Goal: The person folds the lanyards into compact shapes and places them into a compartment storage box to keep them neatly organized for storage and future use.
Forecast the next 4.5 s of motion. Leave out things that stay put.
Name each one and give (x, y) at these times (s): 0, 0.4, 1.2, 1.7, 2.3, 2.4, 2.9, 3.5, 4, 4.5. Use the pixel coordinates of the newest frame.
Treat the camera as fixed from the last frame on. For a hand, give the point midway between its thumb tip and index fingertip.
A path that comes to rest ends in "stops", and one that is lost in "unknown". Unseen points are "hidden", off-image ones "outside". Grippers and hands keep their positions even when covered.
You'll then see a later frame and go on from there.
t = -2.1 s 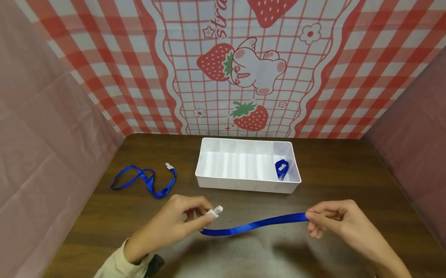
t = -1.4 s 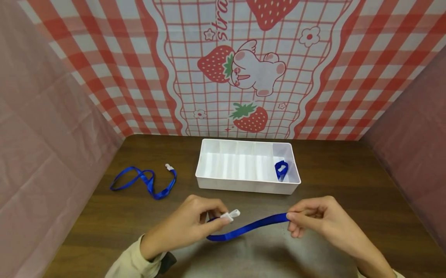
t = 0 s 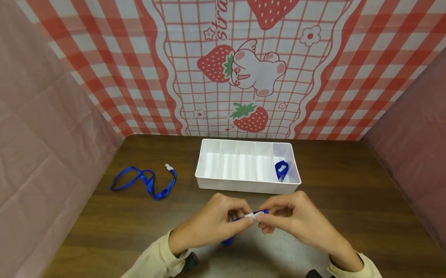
blue lanyard with white clip: (245, 221) (244, 215) (250, 213) (249, 212) (249, 210) (249, 210) (253, 215) (252, 217) (249, 217) (248, 218)
left hand: (258, 222) (262, 215) (261, 216) (259, 214) (256, 212) (255, 212) (250, 217) (239, 219) (232, 214) (223, 214)
right hand: (263, 216) (265, 212) (270, 209) (273, 207) (275, 206) (277, 206) (290, 212) (297, 215) stops

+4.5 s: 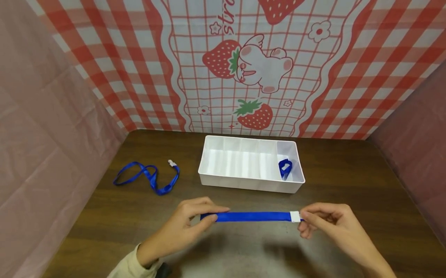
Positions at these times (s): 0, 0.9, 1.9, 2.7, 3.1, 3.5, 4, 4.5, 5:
blue lanyard with white clip: (252, 216) (246, 213) (245, 227) (245, 237) (245, 232) (245, 228) (249, 223) (249, 221) (251, 220)
left hand: (227, 212) (214, 212) (210, 239) (208, 246) (218, 236) (223, 228) (236, 222) (253, 220) (260, 217)
right hand: (305, 216) (294, 212) (294, 217) (289, 222) (284, 222) (285, 223) (279, 221) (266, 218) (264, 215)

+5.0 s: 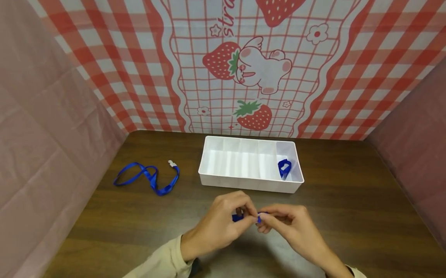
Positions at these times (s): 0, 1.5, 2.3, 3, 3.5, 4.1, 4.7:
blue lanyard with white clip: (251, 219) (258, 213) (263, 205) (262, 213) (258, 214) (259, 222) (256, 229)
left hand: (260, 216) (268, 209) (253, 205) (248, 217) (251, 214) (256, 228) (255, 233)
right hand: (264, 214) (266, 209) (285, 202) (286, 209) (281, 211) (278, 215) (277, 216)

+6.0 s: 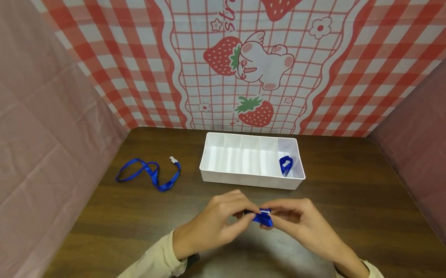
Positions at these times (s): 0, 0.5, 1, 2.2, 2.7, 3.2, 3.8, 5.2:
blue lanyard with white clip: (262, 218) (260, 215) (260, 210) (266, 196) (269, 178) (254, 159) (247, 155) (247, 163)
left hand: (261, 214) (260, 212) (261, 210) (228, 167) (230, 177) (229, 179) (225, 178) (225, 178)
right hand: (268, 213) (265, 214) (270, 210) (274, 202) (277, 183) (263, 162) (254, 156) (256, 172)

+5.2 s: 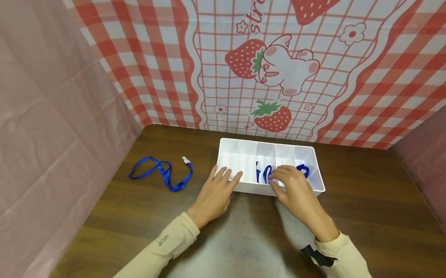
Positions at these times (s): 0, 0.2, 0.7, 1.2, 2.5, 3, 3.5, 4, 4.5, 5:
blue lanyard with white clip: (164, 172) (164, 172) (164, 172) (160, 171) (220, 194) (233, 204) (241, 203) (249, 201) stops
left hand: (239, 183) (240, 182) (207, 165) (194, 177) (238, 175) (235, 183) (230, 187) (228, 186) stops
right hand: (272, 180) (269, 185) (262, 199) (252, 210) (243, 172) (239, 182) (251, 194) (256, 194) (251, 198) (255, 199)

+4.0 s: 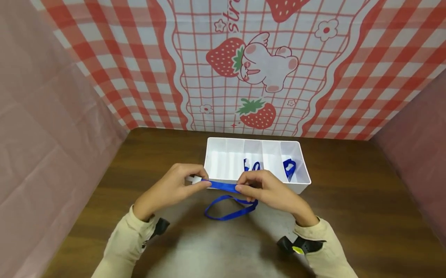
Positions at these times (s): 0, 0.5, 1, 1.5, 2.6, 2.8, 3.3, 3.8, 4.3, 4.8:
blue lanyard with white clip: (233, 198) (230, 197) (229, 197) (231, 200) (239, 185) (240, 182) (245, 182) (244, 182) (244, 186) (246, 181)
left hand: (213, 184) (214, 185) (212, 184) (209, 182) (194, 172) (192, 171) (193, 171) (188, 168) (187, 169) (185, 167)
right hand: (242, 191) (237, 195) (240, 195) (243, 199) (255, 192) (263, 190) (279, 191) (286, 191) (300, 198) (307, 191)

